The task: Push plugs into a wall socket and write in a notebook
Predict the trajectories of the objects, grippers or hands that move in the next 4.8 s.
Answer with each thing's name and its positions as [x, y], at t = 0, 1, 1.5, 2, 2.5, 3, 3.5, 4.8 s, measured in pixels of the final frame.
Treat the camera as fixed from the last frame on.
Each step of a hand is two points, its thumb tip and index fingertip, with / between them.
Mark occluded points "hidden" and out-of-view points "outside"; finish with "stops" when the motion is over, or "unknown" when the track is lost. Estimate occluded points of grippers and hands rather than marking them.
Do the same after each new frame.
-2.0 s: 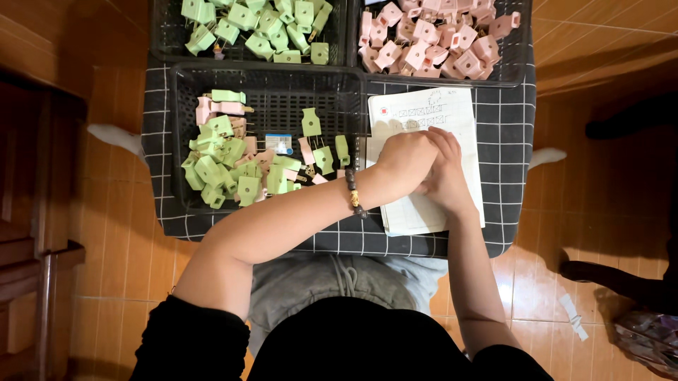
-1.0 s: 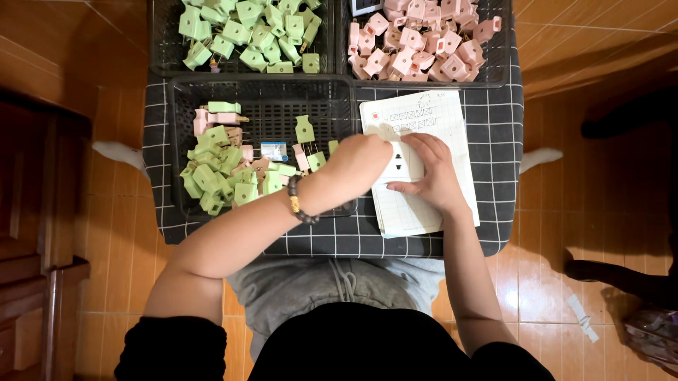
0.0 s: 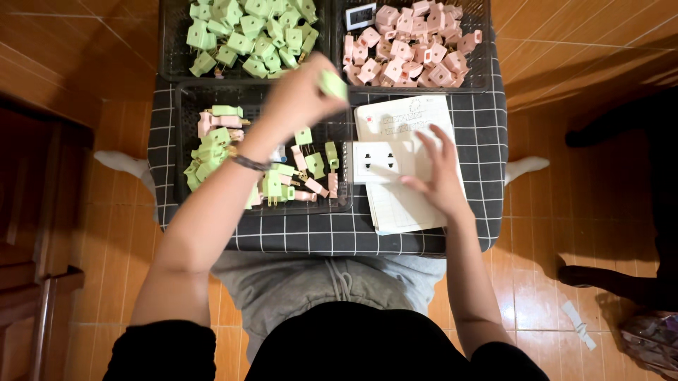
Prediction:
purple pen: hidden hidden hidden [476, 159] [476, 150] hidden hidden [473, 135]
left hand: [343, 107]/[335, 82] [396, 256]/[416, 217] [385, 247]/[379, 217] [420, 234]/[438, 216] [435, 224]/[450, 215] [428, 230]/[442, 223] [428, 232]/[440, 225] [418, 224]/[430, 219]
right hand: [398, 179]/[417, 133] [460, 138]/[460, 135] [456, 137]/[459, 141] [465, 159]/[463, 158] [458, 150]/[464, 153] [450, 143]/[458, 126] [455, 143]/[456, 147] [441, 115]/[442, 113]

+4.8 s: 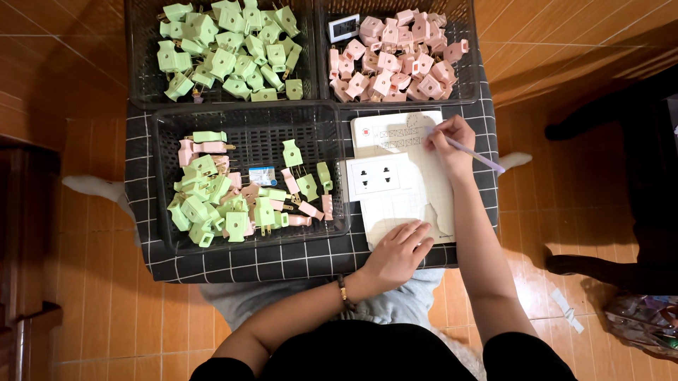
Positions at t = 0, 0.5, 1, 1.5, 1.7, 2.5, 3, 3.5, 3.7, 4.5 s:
purple pen: [467, 151] [470, 149] [467, 147] [469, 150] [492, 159] hidden hidden hidden [462, 182] hidden
pink plug: [290, 181] [290, 181] [290, 181] [290, 181] [290, 181] [287, 187] [285, 192] [298, 217] [301, 216] [390, 170]
left hand: [419, 247]/[431, 241] [418, 248]/[430, 241] [419, 248]/[430, 241] [420, 251]/[433, 243] [420, 251]/[432, 244] [283, 188]/[290, 187] [277, 183]/[274, 185] [292, 227]/[289, 205] [286, 221]/[288, 212] [372, 211]/[375, 169]
right hand: [433, 132]/[435, 130] [438, 124]/[439, 132] [435, 125]/[438, 132] [436, 132]/[438, 139] [463, 123]/[461, 130] [443, 140]/[433, 132] [418, 194]/[412, 182] [440, 178]/[430, 166] [436, 176]/[430, 163] [404, 191]/[425, 157]

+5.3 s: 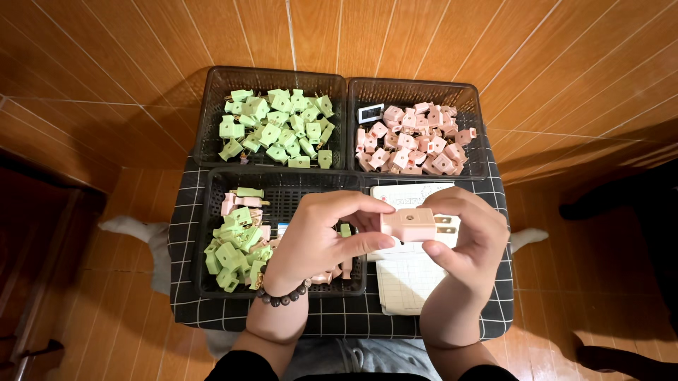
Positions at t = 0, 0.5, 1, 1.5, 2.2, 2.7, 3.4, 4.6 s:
pink plug: [410, 224] [409, 223] [402, 227] [398, 219] [400, 228] [396, 229] [402, 231] [413, 227]
left hand: [393, 241]/[394, 209] [387, 223]/[398, 196] [404, 235]/[410, 199] [397, 228]/[404, 195] [396, 236]/[401, 210] [395, 244]/[394, 207] [402, 243]/[406, 214] [392, 238]/[415, 206]
right hand: [415, 248]/[421, 214] [414, 241]/[430, 210] [401, 227]/[404, 191] [424, 232]/[425, 205] [414, 249]/[421, 217] [423, 235]/[412, 209] [409, 253]/[415, 223] [414, 240]/[416, 201]

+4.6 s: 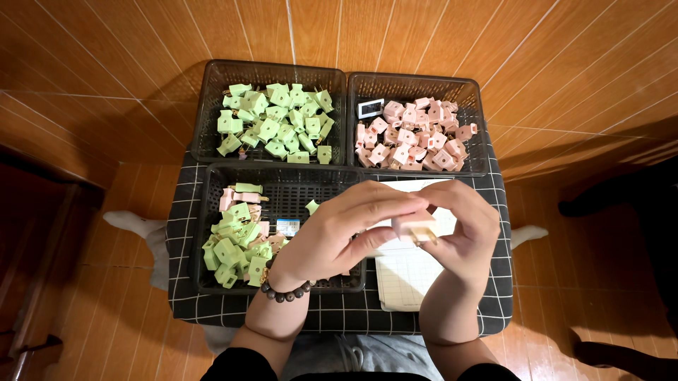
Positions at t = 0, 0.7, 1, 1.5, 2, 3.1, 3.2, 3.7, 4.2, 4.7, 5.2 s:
pink plug: [414, 224] [407, 218] [405, 219] [407, 234] [409, 216] [396, 225] [396, 225] [414, 234] [421, 228] [426, 228] [416, 216]
left hand: [393, 235]/[416, 203] [381, 211]/[415, 190] [374, 216]/[395, 193] [387, 230]/[388, 220] [383, 225]/[387, 199] [401, 232]/[409, 215] [402, 230]/[411, 216] [397, 236]/[416, 213] [393, 225]/[411, 203] [409, 247]/[405, 212] [390, 210]/[403, 198]
right hand: [415, 237]/[417, 198] [398, 232]/[418, 201] [409, 234]/[429, 199] [407, 258]/[420, 233] [413, 236]/[432, 199] [388, 226]/[398, 185] [389, 225]/[399, 185] [397, 249]/[423, 218] [411, 246]/[445, 218] [427, 255]/[433, 210] [416, 223]/[430, 208]

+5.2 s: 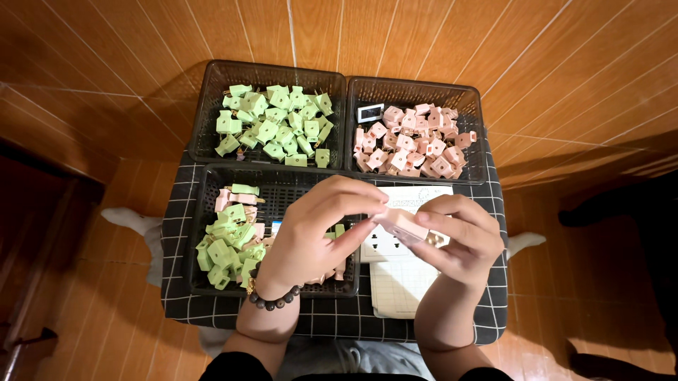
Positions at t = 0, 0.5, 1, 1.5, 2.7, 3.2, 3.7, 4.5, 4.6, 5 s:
pink plug: [403, 224] [392, 236] [394, 233] [403, 224] [382, 221] [398, 228] [397, 220] [403, 222] [402, 220] [388, 223]
left hand: [375, 218]/[388, 207] [380, 251]/[378, 219] [382, 250]/[379, 227] [377, 228]/[385, 211] [385, 234]/[385, 205] [387, 239]/[391, 219] [381, 221]/[391, 195] [383, 227]/[392, 197] [383, 223]/[392, 194] [388, 238]/[395, 208]
right hand: [404, 231]/[417, 217] [391, 252]/[400, 215] [395, 250]/[403, 209] [405, 238]/[420, 206] [372, 237]/[376, 221] [417, 223]/[404, 234] [383, 244]/[404, 208] [391, 244]/[411, 204] [390, 242]/[412, 203] [375, 229]/[388, 189]

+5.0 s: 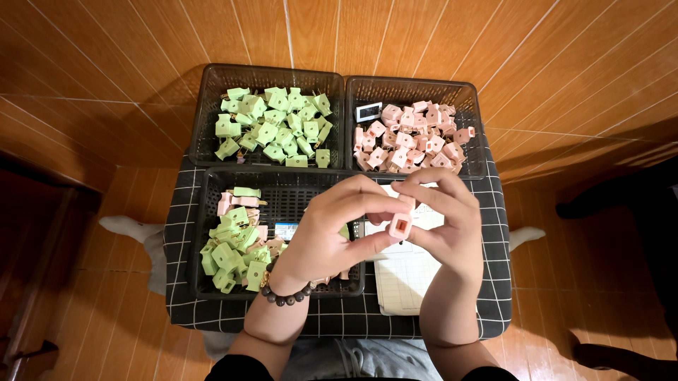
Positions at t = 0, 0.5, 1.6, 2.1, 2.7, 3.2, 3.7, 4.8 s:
pink plug: [402, 219] [396, 229] hidden hidden hidden hidden [394, 196] hidden
left hand: [403, 234]/[410, 203] [395, 246]/[401, 219] [394, 236]/[381, 233] [396, 233]/[387, 222] [425, 237]/[414, 228] [412, 223]/[405, 217] [403, 217]/[395, 198] [402, 320]/[413, 297]
right hand: [387, 225]/[399, 186] [393, 241]/[401, 212] [385, 254]/[395, 209] [383, 253]/[397, 211] [386, 252]/[401, 211] [389, 255]/[402, 210] [403, 249]/[426, 207] [463, 233]/[467, 220]

